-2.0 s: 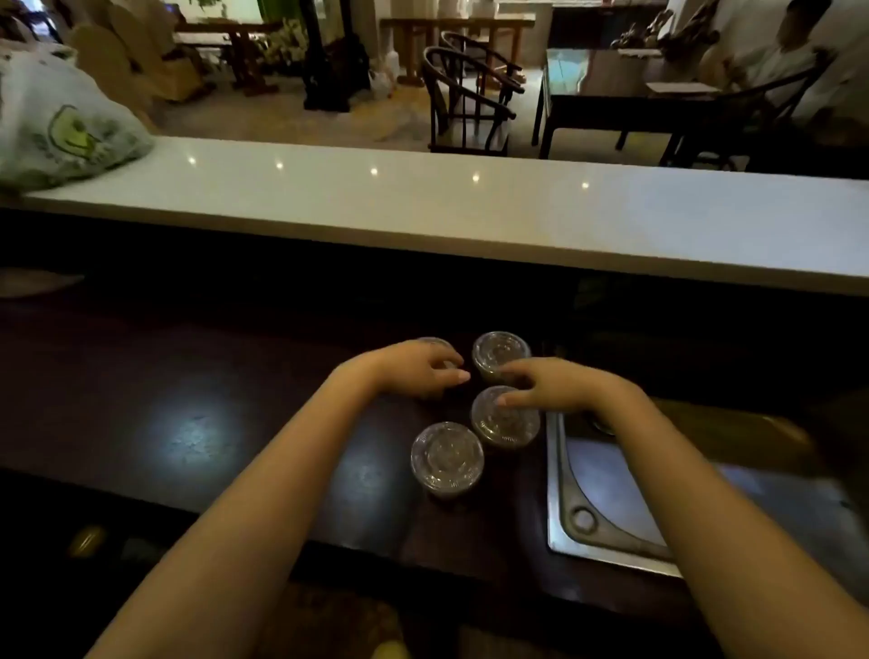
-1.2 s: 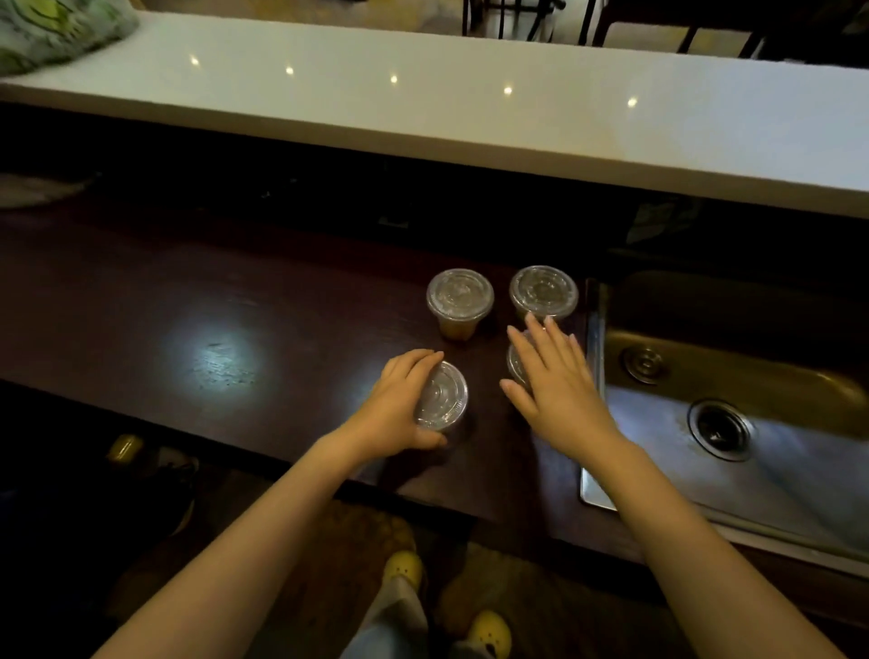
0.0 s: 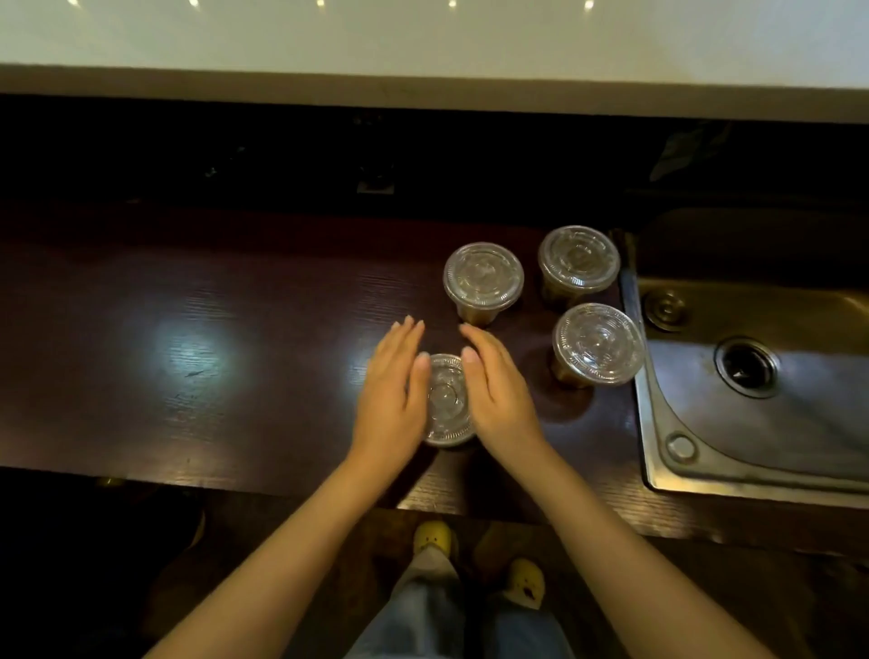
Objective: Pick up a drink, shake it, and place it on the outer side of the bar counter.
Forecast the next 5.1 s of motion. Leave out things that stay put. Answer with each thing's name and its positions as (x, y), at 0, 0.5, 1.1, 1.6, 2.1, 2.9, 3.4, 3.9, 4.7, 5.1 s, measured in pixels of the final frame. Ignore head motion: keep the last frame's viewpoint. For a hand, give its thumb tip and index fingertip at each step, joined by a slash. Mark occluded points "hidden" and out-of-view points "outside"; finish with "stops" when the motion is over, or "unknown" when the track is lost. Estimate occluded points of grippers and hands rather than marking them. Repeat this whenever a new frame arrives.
lidded plastic cup of yellowish drink: (447, 401) (451, 398) (451, 396) (442, 391) (438, 387) (482, 307) (592, 140) (605, 171) (594, 115) (707, 32)
left hand: (426, 354)/(423, 319) (444, 359)/(440, 319) (475, 371)/(452, 321) (447, 350)/(424, 310) (456, 351)/(437, 306) (481, 227)/(475, 161) (580, 122)/(511, 5) (577, 77)/outside (593, 66)/outside (651, 143)/outside
right hand: (465, 353)/(458, 328) (466, 358)/(444, 357) (436, 435)/(433, 363) (421, 431)/(442, 375) (407, 418)/(435, 357) (435, 346)/(460, 260) (542, 213)/outside (581, 172)/(603, 71) (581, 174)/(607, 67) (715, 74)/(569, 71)

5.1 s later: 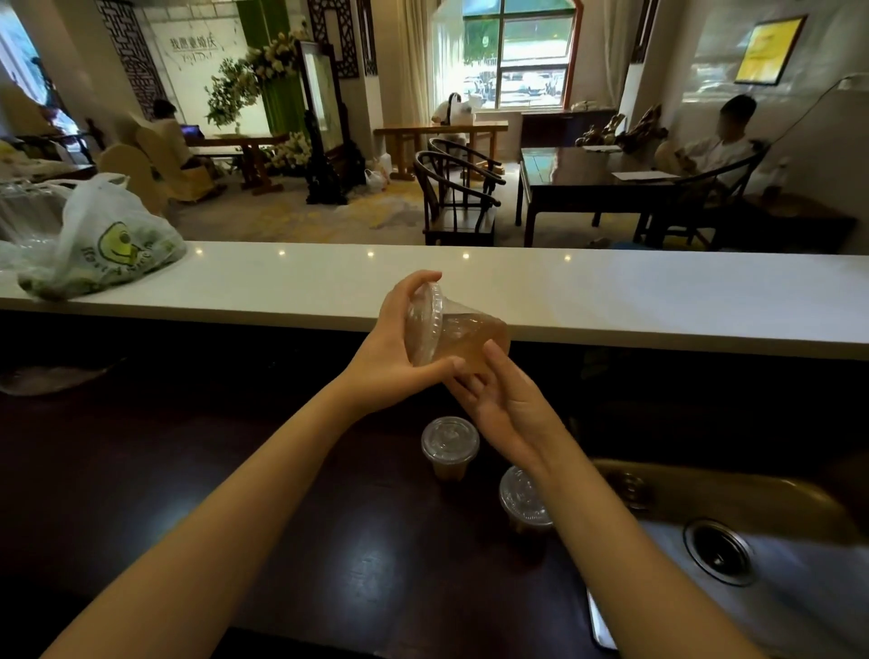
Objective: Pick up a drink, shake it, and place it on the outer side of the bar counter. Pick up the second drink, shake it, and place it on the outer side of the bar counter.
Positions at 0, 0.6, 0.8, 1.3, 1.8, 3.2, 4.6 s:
lidded plastic cup of yellowish drink: (455, 333) (447, 262) (450, 248) (451, 240) (432, 225) (339, 372) (340, 425)
lidded plastic cup of brown drink: (449, 447) (449, 447) (449, 447) (449, 447) (449, 447) (449, 447) (418, 501)
left hand: (467, 360)/(443, 271) (454, 284)/(432, 236) (461, 273)/(435, 235) (432, 228)/(432, 241) (421, 196)/(428, 210) (349, 385)/(354, 334) (401, 474)/(406, 455)
right hand: (477, 340)/(453, 330) (435, 238)/(454, 222) (428, 232)/(449, 212) (437, 221)/(452, 218) (462, 173)/(441, 233) (389, 442)/(405, 388) (424, 472)/(409, 464)

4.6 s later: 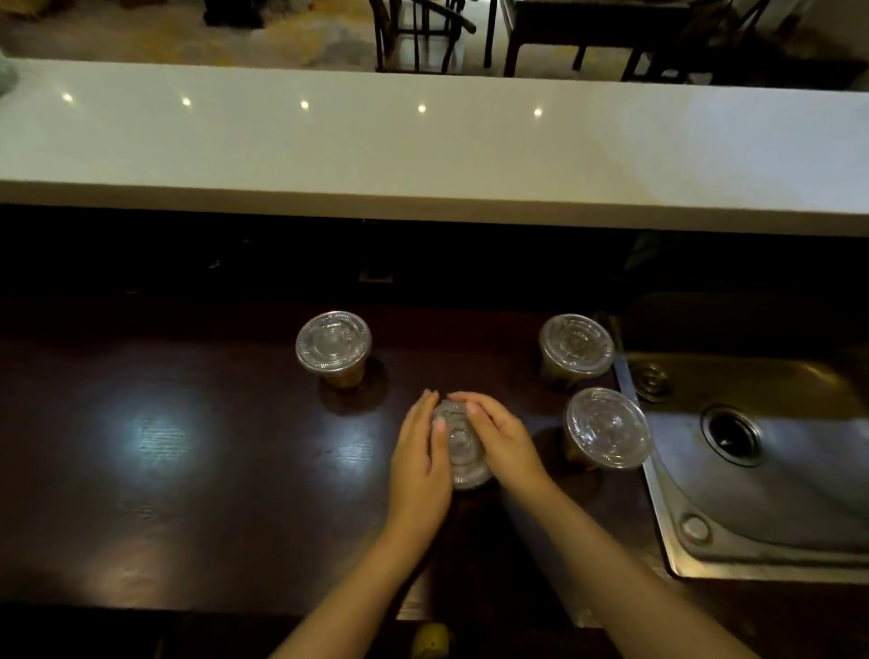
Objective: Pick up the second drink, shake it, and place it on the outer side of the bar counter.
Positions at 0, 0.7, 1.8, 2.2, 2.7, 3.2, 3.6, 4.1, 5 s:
lidded plastic cup of brown drink: (462, 444) (458, 455) (432, 469) (440, 470) (433, 457) (425, 458) (420, 452) (432, 409) (542, 254)
left hand: (441, 418)/(438, 390) (442, 399)/(442, 368) (442, 409)/(437, 373) (477, 438)/(463, 400) (443, 411)/(417, 380) (438, 416)/(418, 386) (452, 420)/(420, 381) (475, 362)/(432, 310) (574, 329)/(545, 94)
right hand: (465, 409)/(447, 402) (487, 446)/(486, 424) (466, 499)/(465, 446) (437, 513)/(427, 443) (416, 504)/(436, 428) (401, 504)/(422, 424) (417, 510)/(419, 424) (418, 459)/(429, 384) (603, 203)/(540, 237)

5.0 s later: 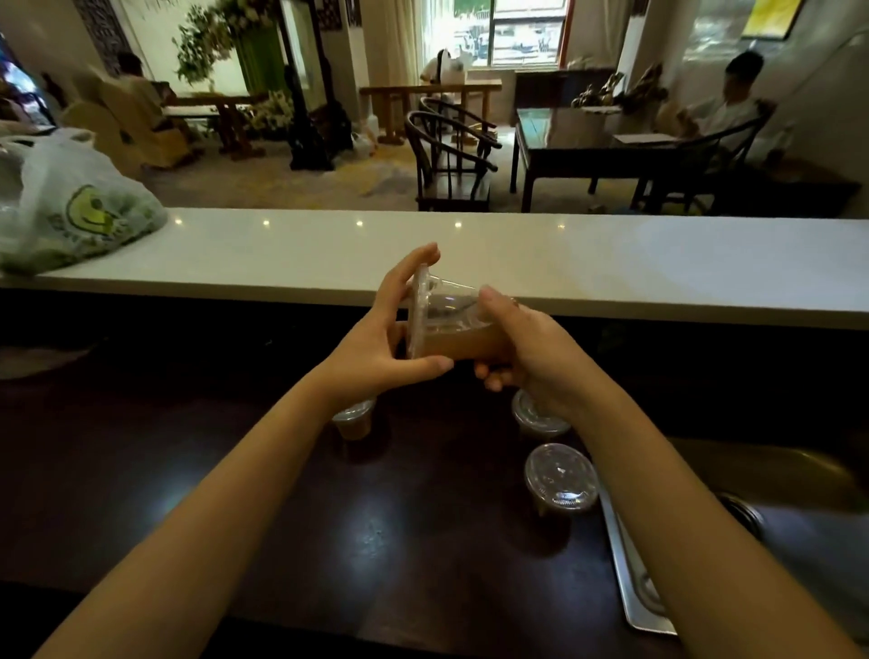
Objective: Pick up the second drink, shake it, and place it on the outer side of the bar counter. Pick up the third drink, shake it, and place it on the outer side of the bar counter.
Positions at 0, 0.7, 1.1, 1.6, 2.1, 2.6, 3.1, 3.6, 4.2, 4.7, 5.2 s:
lidded plastic cup of brown drink: (458, 322) (456, 335) (451, 330) (462, 252) (453, 212) (465, 208) (452, 194) (468, 181) (465, 212) (446, 334) (433, 390)
left hand: (457, 358)/(439, 242) (465, 362)/(448, 257) (448, 320)/(434, 268) (480, 277)/(429, 197) (453, 233)/(430, 189) (479, 233)/(462, 207) (405, 177)/(469, 210) (469, 149)/(474, 130) (495, 198)/(500, 145) (458, 345)/(464, 291) (442, 413)/(442, 362)
right hand: (476, 293)/(459, 313) (488, 305)/(461, 319) (464, 354)/(476, 283) (488, 260)/(468, 237) (452, 193)/(468, 167) (448, 196)/(462, 166) (456, 167)/(462, 156) (495, 157)/(466, 197) (452, 247)/(477, 200) (509, 412)/(526, 366) (529, 506)/(567, 436)

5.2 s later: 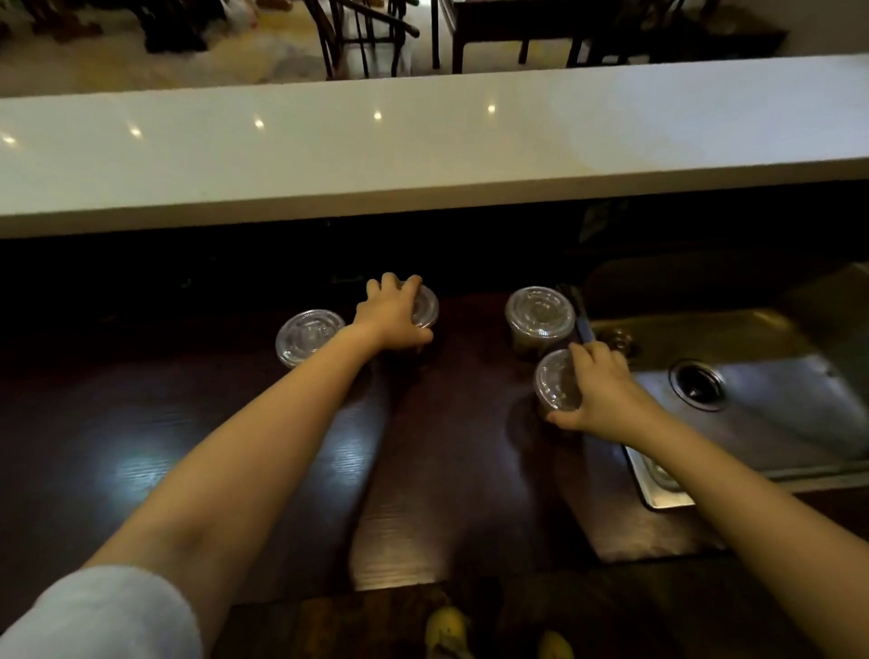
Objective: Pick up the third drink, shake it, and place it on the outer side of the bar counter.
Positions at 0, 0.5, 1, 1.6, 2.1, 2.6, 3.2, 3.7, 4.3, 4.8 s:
lidded plastic cup of reddish-brown drink: (566, 385) (470, 416) (477, 418) (470, 425) (474, 423) (471, 431) (461, 422) (450, 431) (452, 423) (539, 213)
left hand: (428, 336)/(416, 276) (437, 341)/(419, 272) (452, 400)/(455, 375) (424, 369)/(426, 357) (457, 401)/(443, 374) (491, 395)/(462, 364) (456, 388)/(415, 364) (451, 386)/(422, 356) (463, 367)/(438, 342) (547, 133)/(485, 135)
right hand: (544, 420)/(572, 339) (441, 450)/(471, 365) (482, 387)/(465, 378) (496, 407)/(497, 384) (478, 389)/(461, 382) (470, 472)/(459, 410) (442, 471)/(447, 404) (424, 484)/(434, 401) (449, 461)/(436, 396) (518, 260)/(524, 145)

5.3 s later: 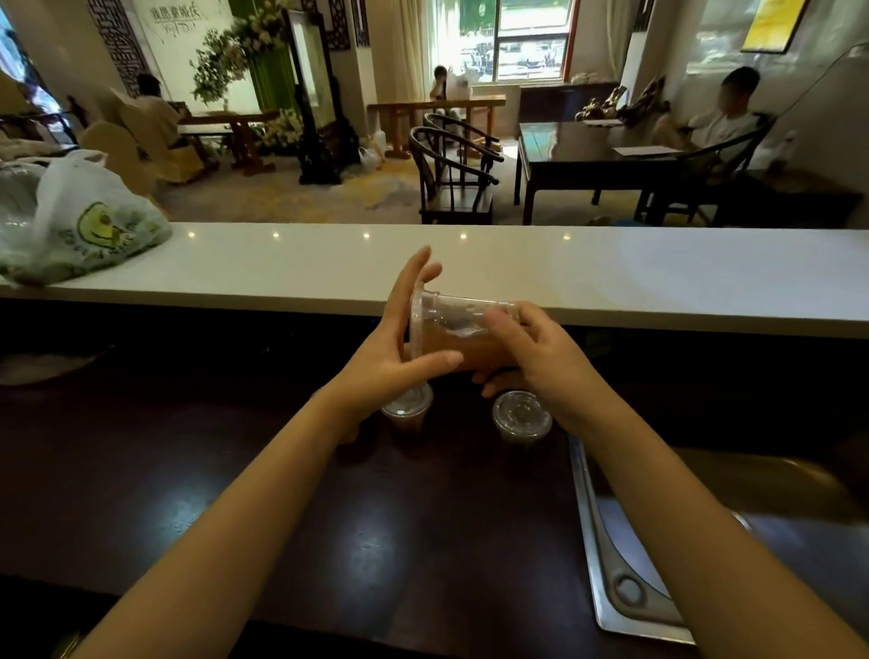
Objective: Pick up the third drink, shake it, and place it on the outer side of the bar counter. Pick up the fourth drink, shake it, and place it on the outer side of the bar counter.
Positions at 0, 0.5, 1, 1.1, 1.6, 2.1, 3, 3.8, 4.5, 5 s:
lidded plastic cup of reddish-brown drink: (462, 333) (464, 329) (454, 328) (458, 328) (458, 270) (474, 212) (480, 201) (460, 271) (459, 424) (461, 439)
lidded plastic cup of dark drink: (521, 421) (521, 421) (521, 421) (521, 421) (521, 421) (521, 421) (521, 421) (521, 421) (516, 420) (513, 488)
left hand: (466, 356)/(438, 250) (465, 354)/(442, 263) (446, 329)/(444, 291) (457, 338)/(433, 279) (472, 293)/(437, 222) (485, 230)/(464, 207) (483, 175)/(488, 166) (461, 284)/(481, 209) (457, 454)/(464, 387) (473, 469)/(458, 401)
right hand: (483, 313)/(476, 313) (497, 311)/(464, 323) (471, 369)/(473, 287) (479, 357)/(484, 288) (473, 248)/(487, 217) (444, 186)/(471, 176) (510, 165)/(474, 225) (444, 315)/(465, 266) (506, 447)/(521, 388) (505, 526)/(512, 446)

